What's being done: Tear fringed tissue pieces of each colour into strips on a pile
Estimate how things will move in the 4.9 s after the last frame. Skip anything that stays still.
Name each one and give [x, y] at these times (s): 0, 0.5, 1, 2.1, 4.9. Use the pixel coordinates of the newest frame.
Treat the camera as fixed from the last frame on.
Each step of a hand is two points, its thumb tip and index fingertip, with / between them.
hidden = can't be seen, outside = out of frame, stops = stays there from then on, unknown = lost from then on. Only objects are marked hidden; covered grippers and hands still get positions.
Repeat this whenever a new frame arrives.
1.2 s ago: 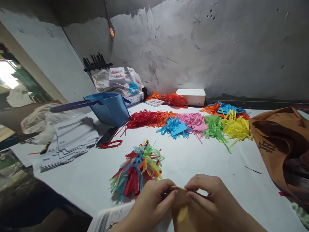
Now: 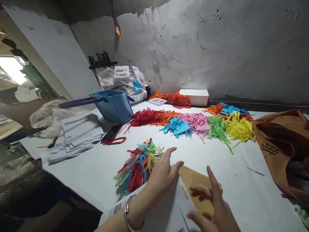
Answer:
white printed tassel package: [162, 213] [176, 223] outside [171, 227] [233, 171]
multicoloured bunch of tissue tassels: [138, 166] [138, 166] [138, 166] [138, 166] outside
left hand: [180, 161]/[177, 150] [177, 191]/[182, 188] [174, 196]/[176, 194] [174, 200]/[180, 195] [263, 221]/[278, 196]
right hand: [196, 199]/[209, 168] [217, 190]/[219, 184] [186, 204]/[187, 212] [184, 203]/[185, 179] outside

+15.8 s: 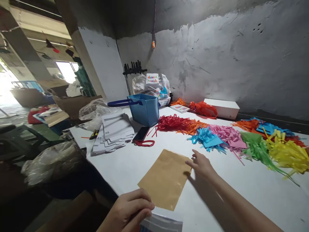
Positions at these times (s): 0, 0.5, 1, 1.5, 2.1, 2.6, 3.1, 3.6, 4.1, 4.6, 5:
brown glossy sticker sheet: [166, 179] [191, 195] [203, 213] [198, 211] [202, 217] [197, 214] [202, 217] [203, 220] [197, 210] [197, 201] [196, 206]
white printed tassel package: [162, 224] [164, 209] [176, 227] [175, 229] [175, 231] [175, 231] [173, 228] [175, 229] [175, 229] [171, 228] [175, 229]
left hand: [149, 209]/[156, 212] [165, 192]/[170, 169] [184, 199]/[188, 196] [187, 198]/[186, 207] [186, 195]/[184, 204] [187, 196]/[184, 204] [187, 199]/[184, 202] [183, 197]/[177, 205] [173, 197]/[168, 210] [168, 189]/[158, 206] [171, 200]/[173, 201]
right hand: [186, 160]/[189, 152] [197, 177]/[193, 179] [202, 190]/[198, 194] [201, 198]/[192, 189] [200, 195]/[196, 198] [200, 194]/[194, 194] [207, 202]/[205, 204] [212, 213]/[210, 205] [208, 186]/[219, 198] [212, 188]/[209, 173] [210, 191]/[207, 193]

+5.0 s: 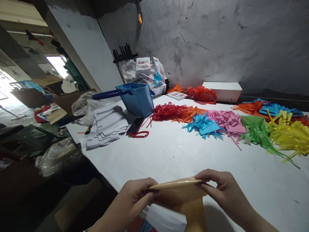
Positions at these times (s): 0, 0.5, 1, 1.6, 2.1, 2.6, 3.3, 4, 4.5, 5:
brown glossy sticker sheet: [183, 197] [183, 209] [185, 212] [187, 210] [190, 205] [185, 202] [184, 201] [170, 178] stops
white printed tassel package: [159, 220] [168, 228] [173, 229] [173, 224] [167, 221] [170, 221] [169, 220] outside outside outside
left hand: [156, 193]/[159, 193] [166, 204]/[172, 202] [173, 206]/[179, 209] [171, 197]/[168, 213] [166, 187]/[161, 201] [170, 188]/[168, 201] [170, 187]/[169, 200] [167, 229]/[172, 198] outside outside
right hand: [198, 182]/[195, 184] [191, 192]/[187, 198] [192, 198]/[188, 208] [193, 199]/[196, 212] [206, 192]/[219, 204] [191, 186]/[185, 189] [194, 194]/[187, 193] [202, 210]/[208, 164] outside outside

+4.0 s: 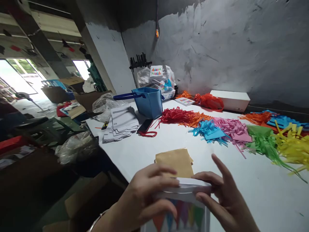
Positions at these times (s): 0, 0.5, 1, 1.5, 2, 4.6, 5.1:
white printed tassel package: [178, 209] outside outside outside outside hidden hidden
left hand: [177, 200]/[180, 181] outside outside outside outside [222, 138]/[222, 134] unknown
right hand: [204, 193]/[211, 158] outside outside outside outside unknown

